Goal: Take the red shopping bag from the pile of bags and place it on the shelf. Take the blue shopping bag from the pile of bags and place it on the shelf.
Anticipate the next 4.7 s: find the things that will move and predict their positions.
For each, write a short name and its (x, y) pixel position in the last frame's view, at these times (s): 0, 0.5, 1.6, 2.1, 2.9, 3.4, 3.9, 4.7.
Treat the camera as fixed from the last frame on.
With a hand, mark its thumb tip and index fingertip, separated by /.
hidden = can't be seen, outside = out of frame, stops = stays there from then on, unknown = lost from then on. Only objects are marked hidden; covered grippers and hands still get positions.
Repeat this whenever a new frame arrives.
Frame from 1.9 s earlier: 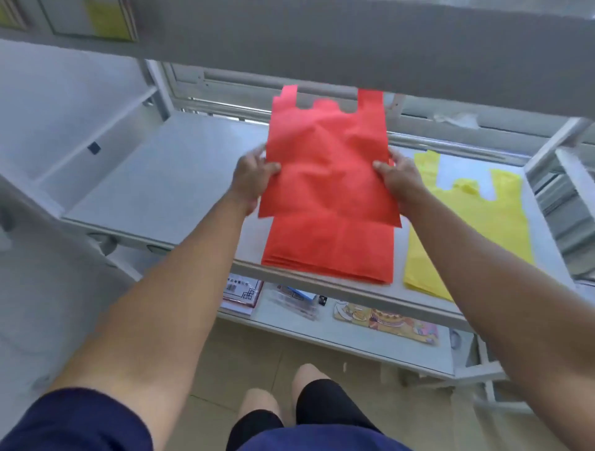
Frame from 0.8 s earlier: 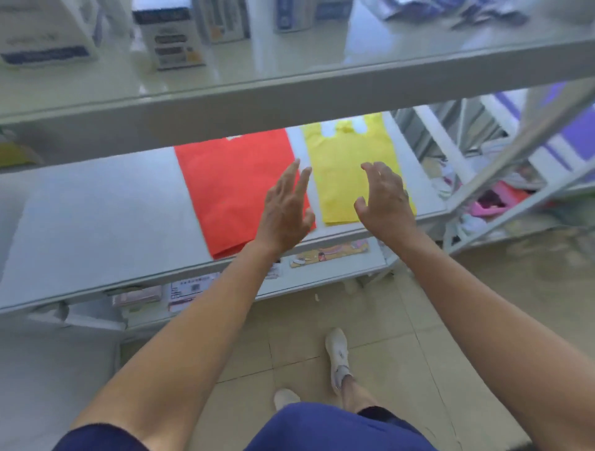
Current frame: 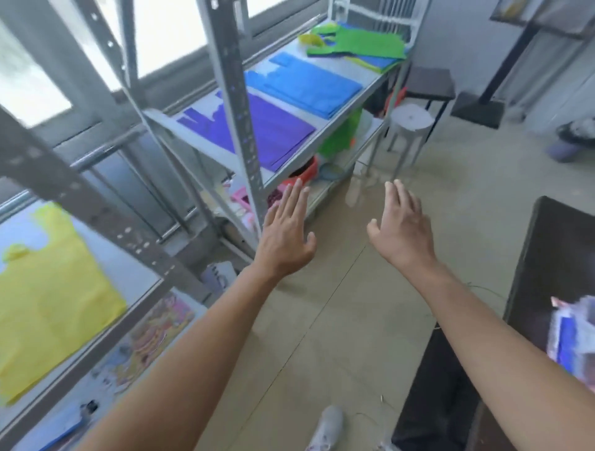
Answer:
blue shopping bag: (377, 62) (377, 62) (377, 62) (377, 62) (379, 37) outside outside (345, 40)
left hand: (310, 234)/(303, 186) (364, 131)/(355, 101) (379, 60)/(367, 52) (382, 58)/(372, 58) (381, 21)/(377, 26) outside outside (354, 15)/(352, 16)
right hand: (377, 221)/(394, 183) (413, 125)/(424, 94) (395, 43)/(389, 37) (386, 48)/(381, 49) (389, 23)/(378, 22) (388, 41)/(385, 43) outside/(386, 24) (358, 6)/(348, 8)

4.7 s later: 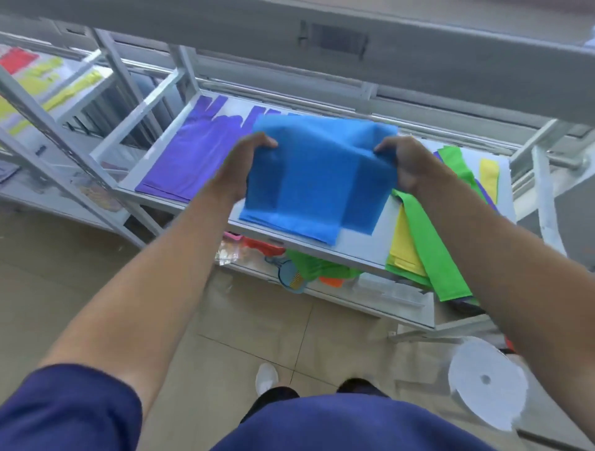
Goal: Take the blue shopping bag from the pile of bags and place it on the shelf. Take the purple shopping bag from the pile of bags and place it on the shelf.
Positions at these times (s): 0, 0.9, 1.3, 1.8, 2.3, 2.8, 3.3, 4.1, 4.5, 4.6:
blue shopping bag: (321, 172) (310, 193) (309, 188) (329, 190) stops
purple shopping bag: (483, 193) (483, 193) (483, 193) (483, 193) (483, 193) (483, 193) (483, 193) (436, 261) (438, 256) (431, 258)
green shopping bag: (439, 237) (439, 237) (439, 237) (439, 237) (451, 226) (453, 226) (448, 225) (447, 215) (453, 209) (447, 215)
left hand: (276, 146)/(284, 147) (276, 200)/(271, 191) (265, 191)/(256, 173) (384, 258)/(392, 249) (419, 286)/(423, 283) (449, 276)/(443, 286) (446, 285)/(428, 277) (459, 266)/(441, 260) (462, 246)/(451, 246) (453, 241)/(453, 238)
right hand: (376, 155)/(359, 144) (344, 187)/(344, 178) (391, 203)/(394, 190) (464, 266)/(467, 251) (463, 278)/(456, 270) (465, 283)/(459, 273) (478, 275)/(462, 266) (503, 246)/(489, 250) (517, 247)/(502, 233) (512, 264)/(487, 241)

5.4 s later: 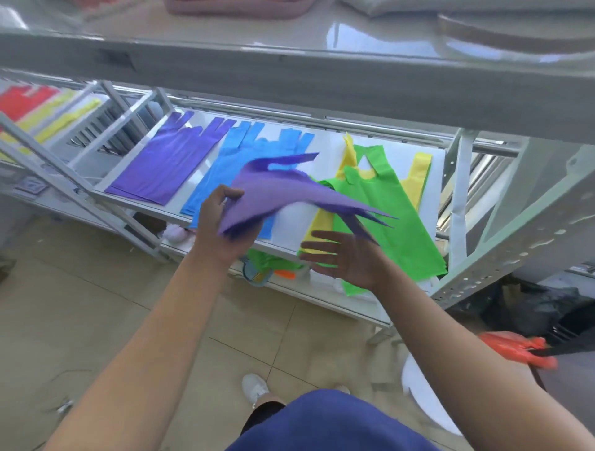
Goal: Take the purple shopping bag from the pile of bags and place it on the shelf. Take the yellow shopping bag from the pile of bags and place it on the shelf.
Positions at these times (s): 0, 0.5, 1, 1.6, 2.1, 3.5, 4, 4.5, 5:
purple shopping bag: (284, 193) (173, 287) (123, 196) (124, 132) (163, 157) (160, 163) stops
green shopping bag: (390, 221) (390, 221) (390, 221) (390, 221) (390, 221) (390, 221) (390, 221) (386, 224) (378, 214)
left hand: (246, 197)/(260, 188) (107, 283)/(130, 272) (48, 201)/(70, 193) (66, 125)/(72, 122) (123, 162)/(124, 159) (162, 216)/(173, 186) (255, 269)/(268, 237) (294, 246)/(308, 230) (309, 251)/(323, 236)
right hand: (338, 218)/(314, 239) (218, 243)/(213, 242) (138, 169)/(139, 165) (142, 109)/(146, 103) (188, 152)/(193, 149) (200, 212)/(222, 198) (326, 273)/(341, 249) (369, 271)/(367, 269) (390, 242)/(391, 252)

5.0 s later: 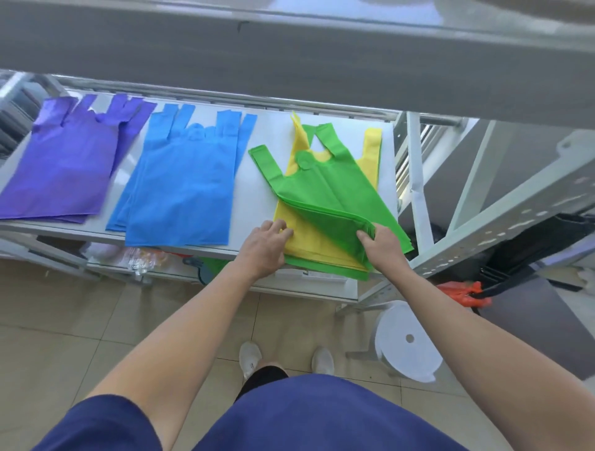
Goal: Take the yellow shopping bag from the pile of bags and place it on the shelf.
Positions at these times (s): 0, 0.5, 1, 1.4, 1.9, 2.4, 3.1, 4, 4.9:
yellow shopping bag: (314, 240) (320, 230) (329, 221) (216, 166) (199, 204) (150, 319) outside outside outside
green shopping bag: (337, 197) (336, 191) (331, 183) (327, 206) (338, 200) stops
left hand: (276, 253)/(288, 233) (291, 230)/(289, 210) (309, 207)/(310, 205) (188, 154)/(200, 144) (163, 210)/(172, 182) (40, 373)/(85, 321) outside outside outside
right hand: (359, 230)/(362, 240) (380, 219)/(382, 230) (377, 195)/(370, 190) (336, 252)/(313, 240) (292, 209)/(266, 247) (178, 286)/(175, 282) outside outside outside

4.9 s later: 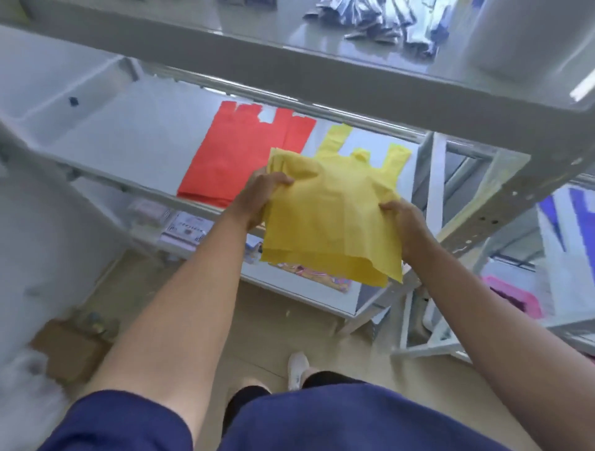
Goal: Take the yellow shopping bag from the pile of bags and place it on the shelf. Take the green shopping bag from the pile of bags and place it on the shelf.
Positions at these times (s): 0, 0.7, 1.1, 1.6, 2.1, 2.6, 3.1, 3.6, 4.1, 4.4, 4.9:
yellow shopping bag: (333, 216) (361, 149) (344, 202) (339, 197) (339, 197) (339, 197) hidden hidden hidden hidden hidden
left hand: (290, 186)/(297, 179) (312, 128)/(321, 112) (302, 187)/(308, 163) (296, 192)/(307, 161) (339, 243)/(379, 196) outside outside outside outside outside outside
right hand: (382, 208)/(375, 201) (400, 148)/(402, 137) (375, 202)/(387, 188) (370, 204)/(389, 175) (416, 285)/(455, 243) outside outside outside outside outside outside

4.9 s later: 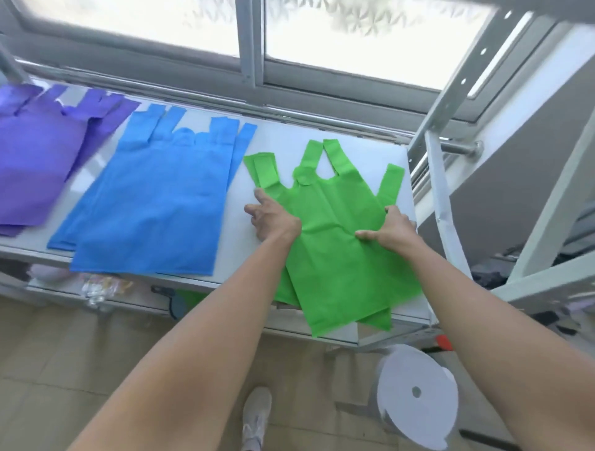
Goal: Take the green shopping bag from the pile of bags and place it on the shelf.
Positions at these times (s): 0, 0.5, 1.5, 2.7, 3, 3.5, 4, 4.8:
green shopping bag: (339, 246) (346, 251) (336, 251) (336, 258) (334, 252) (336, 249) (335, 255) (339, 249)
left hand: (285, 231)/(256, 192) (299, 201)/(296, 207) (293, 202)/(298, 171) (306, 175)/(327, 137) (314, 176)/(336, 150) (305, 167)/(323, 146) (303, 176)/(309, 149) (302, 305)/(316, 294)
right hand: (353, 232)/(387, 214) (369, 217)/(378, 202) (381, 226)/(389, 220) (384, 195)/(387, 166) (385, 192)/(392, 171) (387, 190)/(392, 163) (383, 201)/(403, 181) (377, 319)/(369, 293)

